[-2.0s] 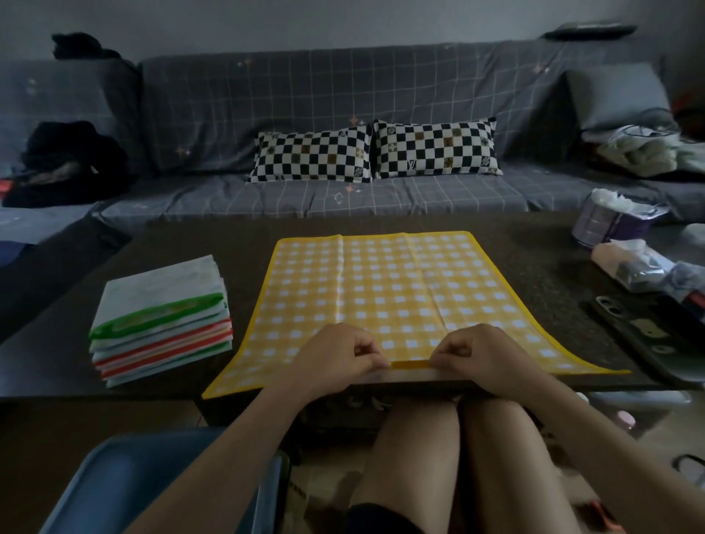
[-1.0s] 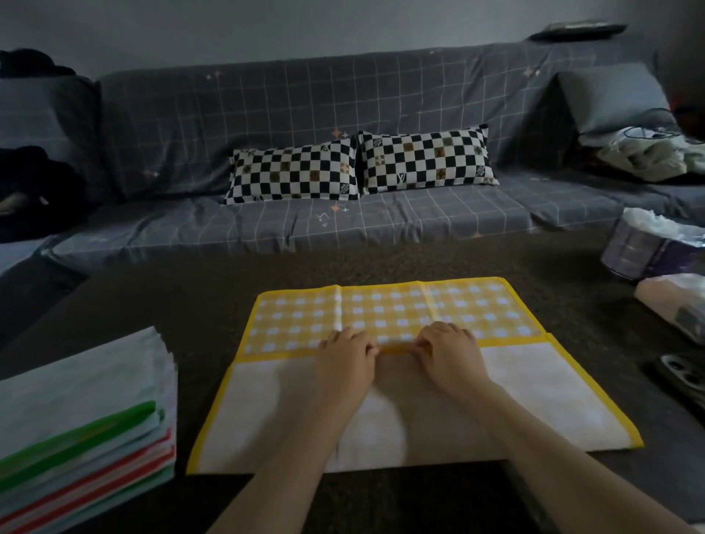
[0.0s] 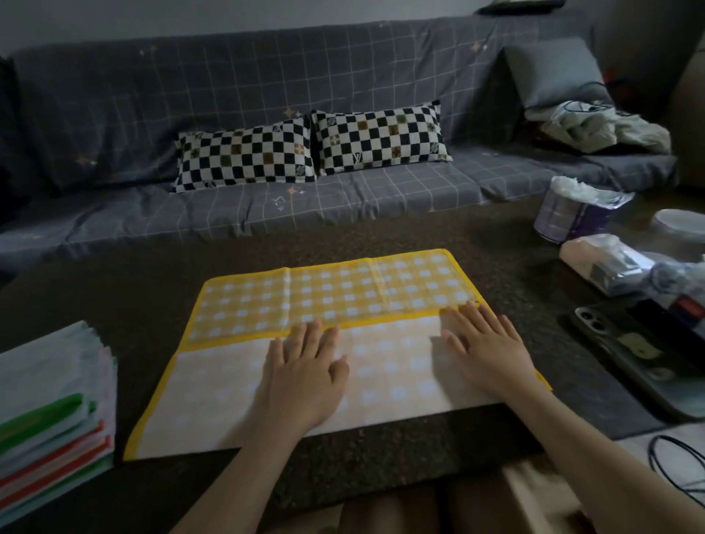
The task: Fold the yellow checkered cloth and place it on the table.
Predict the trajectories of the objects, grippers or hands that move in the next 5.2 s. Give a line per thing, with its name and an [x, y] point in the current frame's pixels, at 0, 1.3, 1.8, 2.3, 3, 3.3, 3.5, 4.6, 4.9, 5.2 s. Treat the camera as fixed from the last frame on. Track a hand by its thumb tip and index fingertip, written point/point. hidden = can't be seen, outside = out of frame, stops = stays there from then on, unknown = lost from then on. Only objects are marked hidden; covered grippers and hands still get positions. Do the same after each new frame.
yellow checkered cloth: [333, 347] [333, 347] [333, 347] [334, 331] [328, 323] [335, 377] [335, 401] [336, 378] stops
left hand: [343, 351]/[334, 317] [253, 371]/[244, 337] [335, 280]/[335, 277] [337, 265]/[327, 265] [333, 241]/[328, 236] [340, 310]/[340, 306] [344, 360]/[351, 357] [335, 352]/[333, 319] stops
right hand: [446, 329]/[449, 300] [366, 345]/[361, 310] [370, 341]/[374, 312] [369, 346]/[379, 326] [368, 363]/[382, 340] [368, 327]/[373, 295] [375, 352]/[373, 320] [352, 339]/[350, 314] [407, 325]/[412, 297] [435, 320]/[448, 293]

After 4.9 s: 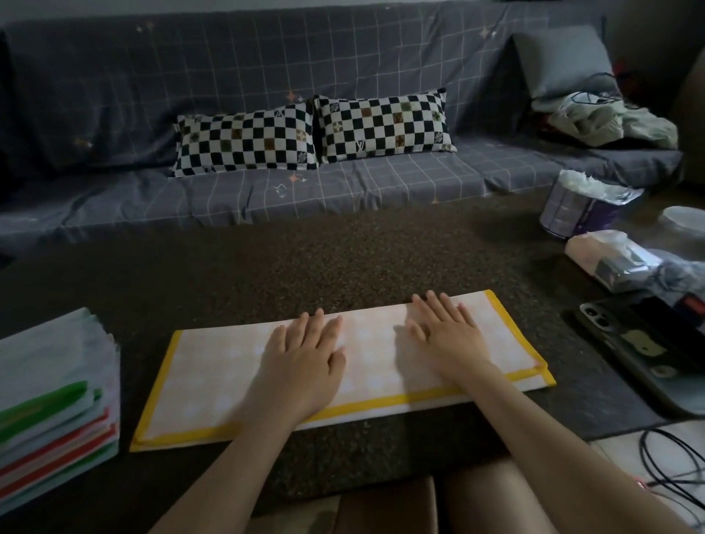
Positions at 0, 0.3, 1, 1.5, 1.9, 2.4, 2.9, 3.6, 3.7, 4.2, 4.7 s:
yellow checkered cloth: [344, 369] [344, 369] [344, 369] [344, 369] [344, 369] [330, 372] [393, 365] [424, 361] [423, 362] [433, 353] [431, 354]
left hand: [340, 343]/[337, 308] [340, 343]/[337, 308] [306, 341]/[302, 308] [230, 347]/[222, 317] [242, 347]/[228, 325] [204, 305]/[194, 311] [295, 249]/[292, 263] [365, 312]/[369, 310] [362, 321]/[365, 313] [383, 349]/[377, 343] [409, 357]/[392, 317]
right hand: [412, 318]/[417, 289] [440, 313]/[453, 286] [341, 341]/[341, 309] [339, 342]/[339, 309] [274, 380]/[282, 328] [266, 415]/[286, 338] [331, 330]/[340, 319] [395, 368]/[400, 341] [392, 367]/[395, 340] [456, 333]/[442, 314] [437, 367]/[445, 331]

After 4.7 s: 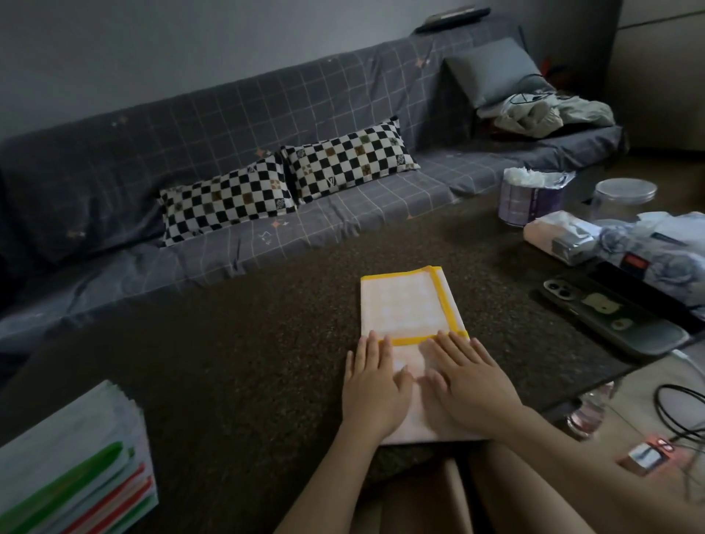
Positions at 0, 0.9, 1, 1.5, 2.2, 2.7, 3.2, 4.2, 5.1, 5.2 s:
yellow checkered cloth: [416, 352] [417, 349] [417, 350] [417, 343] [419, 343] [426, 383] [424, 384] [277, 392] outside outside
left hand: [402, 361]/[381, 328] [369, 321]/[357, 318] [368, 319]/[356, 319] [366, 315]/[362, 318] [334, 299]/[372, 319] [378, 341]/[384, 339] [407, 361]/[391, 331] [233, 372]/[200, 346] outside outside
right hand: [425, 363]/[428, 331] [455, 314]/[453, 318] [456, 312]/[456, 314] [451, 308]/[453, 311] [473, 296]/[456, 312] [459, 329]/[455, 336] [431, 360]/[437, 327] [326, 350]/[346, 297] [51, 413]/[90, 362] [60, 418]/[95, 370]

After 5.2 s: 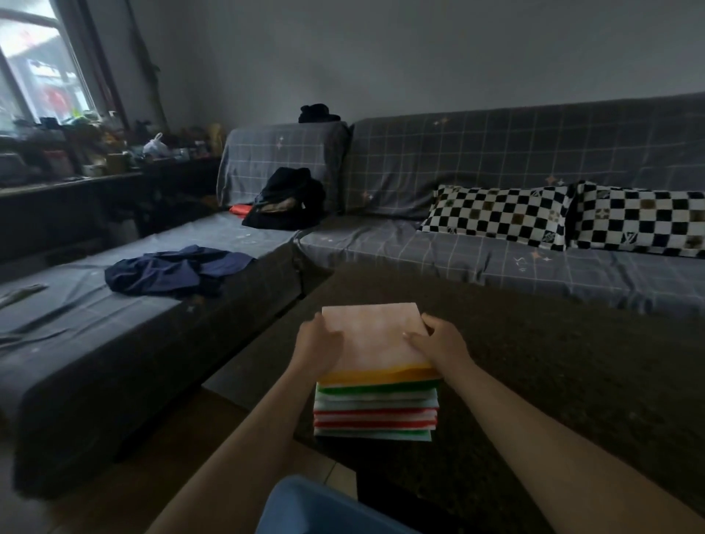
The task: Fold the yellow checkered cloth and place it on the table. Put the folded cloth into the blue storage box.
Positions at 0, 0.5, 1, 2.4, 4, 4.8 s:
yellow checkered cloth: [374, 344] [371, 359] [363, 386] outside outside outside
stack of folded cloths with green and red trim: [376, 410] [374, 417] [369, 457] outside outside outside
left hand: [333, 330]/[326, 319] [336, 360]/[325, 371] [330, 372]/[317, 399] [310, 486]/[308, 507] outside outside/[344, 528]
right hand: [403, 331]/[424, 311] [410, 355]/[415, 356] [402, 385]/[406, 381] outside outside outside

